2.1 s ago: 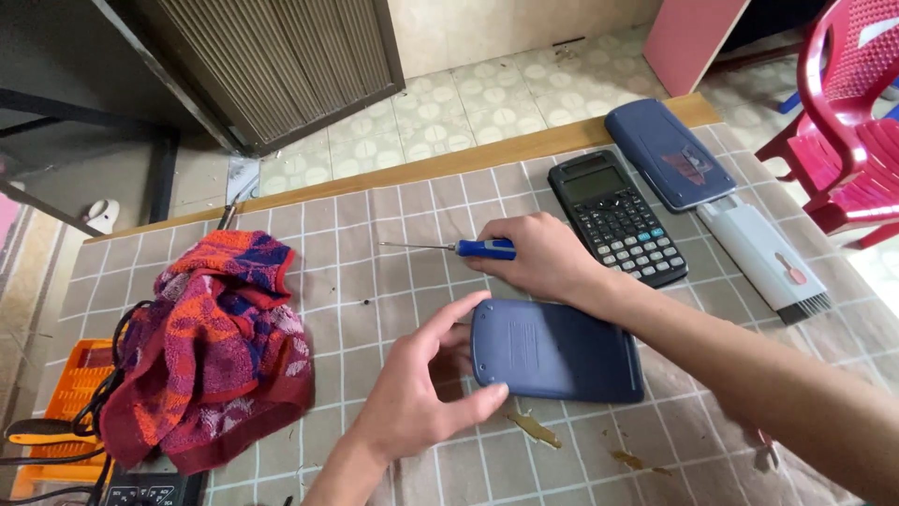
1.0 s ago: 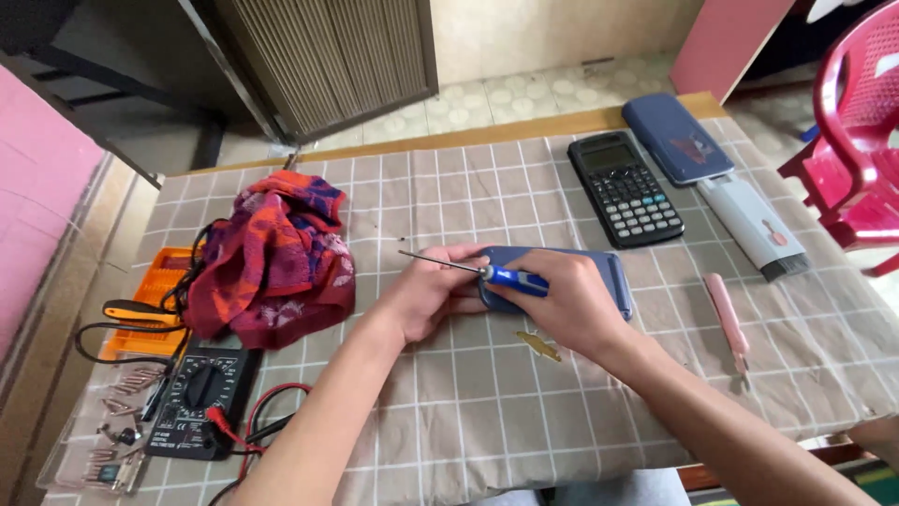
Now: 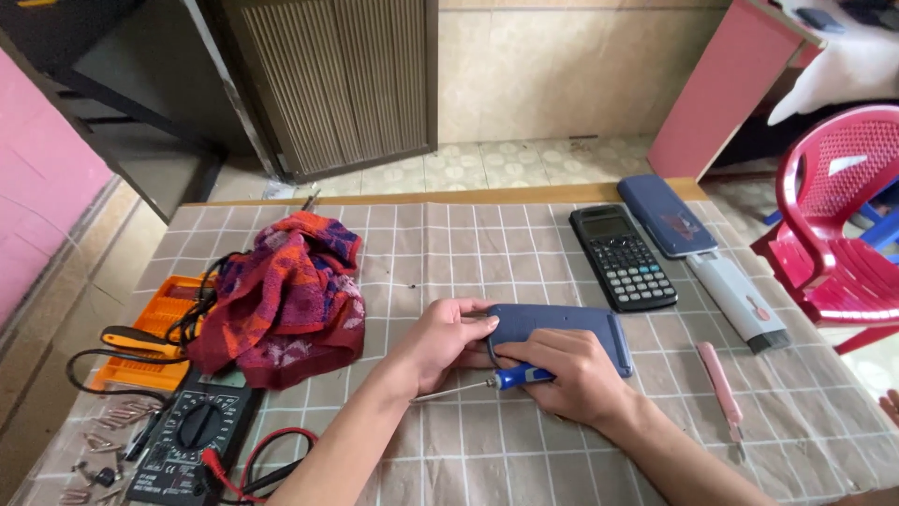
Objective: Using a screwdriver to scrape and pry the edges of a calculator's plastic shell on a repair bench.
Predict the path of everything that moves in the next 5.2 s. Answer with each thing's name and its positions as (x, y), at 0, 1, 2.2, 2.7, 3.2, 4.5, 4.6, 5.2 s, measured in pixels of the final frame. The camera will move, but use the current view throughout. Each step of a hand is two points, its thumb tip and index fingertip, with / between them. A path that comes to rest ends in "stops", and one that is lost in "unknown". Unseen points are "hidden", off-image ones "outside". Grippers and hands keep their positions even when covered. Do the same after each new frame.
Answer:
blue-handled screwdriver: (503, 379) (509, 377) (498, 399) (565, 418) (606, 250) (536, 275) (534, 276) (511, 310)
dark blue calculator with screw holes in its shell: (559, 335) (556, 333) (557, 337) (559, 334) (559, 330) (559, 334) (560, 334) (541, 339)
left hand: (498, 321)/(501, 306) (497, 320)/(505, 307) (497, 319)/(501, 305) (498, 332)/(505, 303) (493, 313)/(507, 292) (492, 323)/(510, 298) (492, 323)/(508, 298) (480, 319)/(485, 295)
right hand: (506, 367)/(500, 353) (503, 362)/(499, 347) (512, 388)/(496, 348) (565, 429)/(565, 384) (656, 220)/(661, 204) (537, 255)/(553, 219) (542, 257)/(552, 225) (495, 277)/(577, 283)

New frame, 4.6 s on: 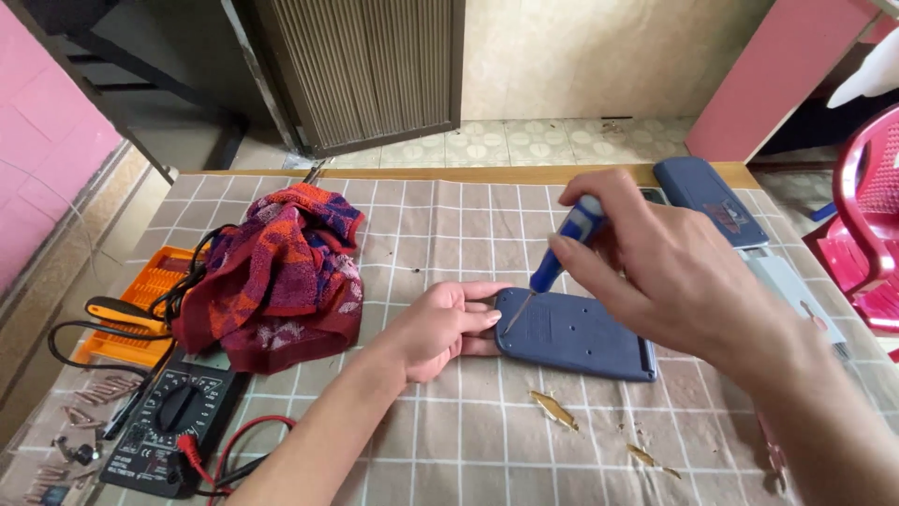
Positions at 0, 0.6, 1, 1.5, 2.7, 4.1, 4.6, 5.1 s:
blue-handled screwdriver: (549, 270) (518, 308) (504, 308) (492, 313) (511, 314) (517, 312) (507, 306) (494, 305)
dark blue calculator with screw holes in its shell: (576, 335) (554, 339) (560, 348) (559, 363) (568, 346) (571, 340) (561, 348) (536, 347)
left hand: (499, 318)/(520, 290) (486, 313)/(494, 286) (502, 343)/(508, 321) (494, 344)/(502, 322) (535, 384)/(512, 304) (527, 383)/(506, 284) (527, 381)/(498, 301) (530, 382)/(496, 306)
right hand: (559, 247)/(574, 209) (502, 269)/(601, 280) (472, 281)/(562, 253) (505, 300)/(499, 269) (527, 302)/(508, 278) (546, 303)/(543, 280) (524, 308)/(483, 281) (508, 319)/(497, 285)

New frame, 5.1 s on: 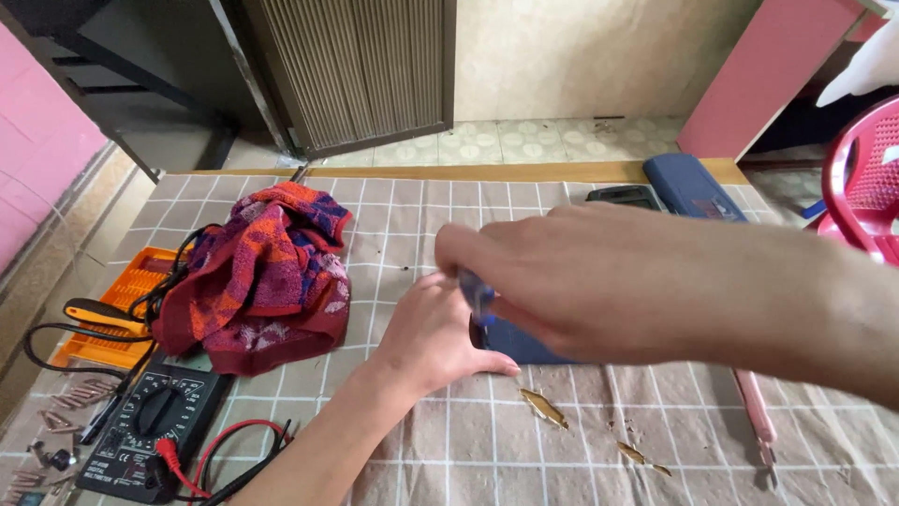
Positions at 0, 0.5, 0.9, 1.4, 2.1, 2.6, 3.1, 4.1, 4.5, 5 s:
blue-handled screwdriver: (479, 302) (473, 280) (492, 287) (509, 291) (524, 296) (508, 320) (513, 315) (524, 305) (504, 313) (502, 308)
dark blue calculator with screw holes in its shell: (525, 346) (526, 348) (564, 336) (565, 341) (570, 339) (529, 347) (505, 352) (538, 341) (533, 342) (496, 333)
left hand: (519, 381)/(485, 304) (523, 379)/(489, 321) (524, 380)/(487, 311) (526, 385)/(486, 317) (526, 383)/(504, 293) (522, 381)/(509, 326) (524, 373)/(497, 324) (522, 377)/(513, 317) (524, 374)/(498, 303) (524, 376)/(490, 305)
right hand: (492, 316)/(482, 282) (463, 293)/(475, 255) (492, 303)/(517, 288) (530, 294)/(492, 265) (518, 299)/(515, 238) (484, 249)/(526, 242) (535, 348)/(492, 334) (526, 302)/(559, 274) (576, 309)/(503, 293) (530, 338)/(548, 321)

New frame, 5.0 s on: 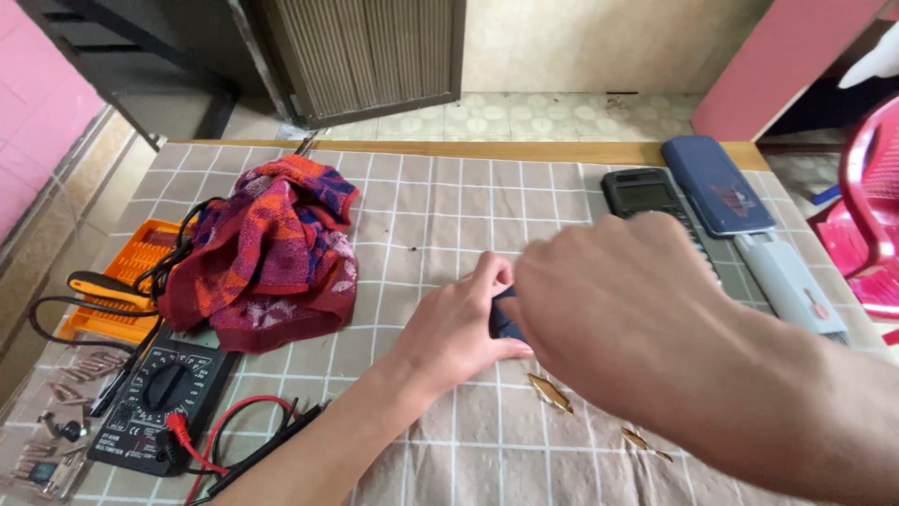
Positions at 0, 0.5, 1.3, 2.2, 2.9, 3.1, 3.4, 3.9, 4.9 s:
blue-handled screwdriver: (516, 295) (515, 289) (513, 283) hidden hidden hidden hidden hidden (578, 253)
dark blue calculator with screw holes in its shell: (506, 318) (573, 330) (575, 313) (528, 333) (504, 334) (498, 334) (494, 327) (535, 338) (571, 310)
left hand: (531, 361)/(501, 289) (533, 357)/(499, 306) (534, 358)/(505, 282) (535, 359)/(495, 296) (531, 348)/(517, 308) (522, 346)/(496, 322) (507, 338)/(492, 313) (538, 351)/(512, 296) (539, 360)/(501, 285)
right hand: (544, 327)/(563, 310) (525, 294)/(537, 292) (551, 268)/(525, 279) (554, 273)/(550, 278) (547, 300)/(555, 316) (561, 299)/(557, 300) (544, 297)/(556, 295) (551, 293)/(518, 305) (583, 222)/(604, 234)

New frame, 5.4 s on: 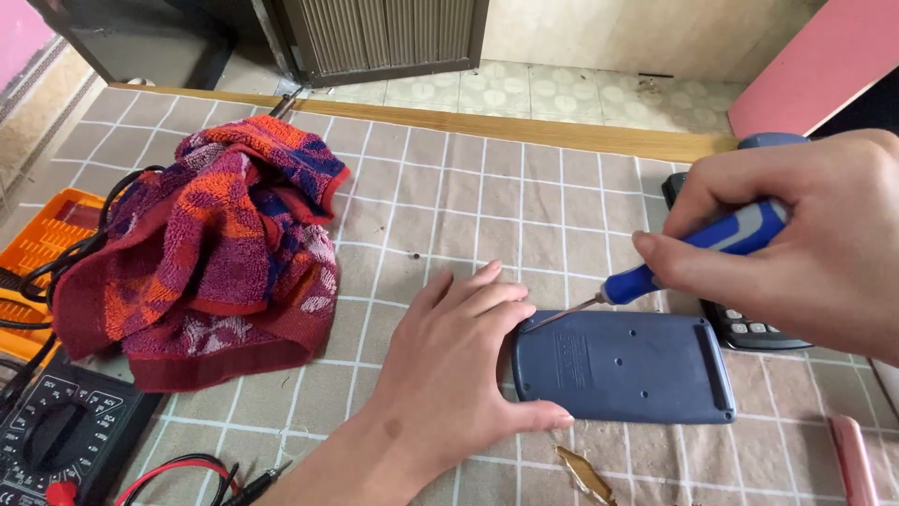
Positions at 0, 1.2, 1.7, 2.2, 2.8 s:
blue-handled screwdriver: (635, 282) (577, 272) (542, 307) (554, 296) (567, 293)
right hand: (637, 238)/(684, 258) (593, 295)/(605, 269) (620, 255)/(678, 240) (566, 307)/(590, 292) (580, 275)/(624, 264)

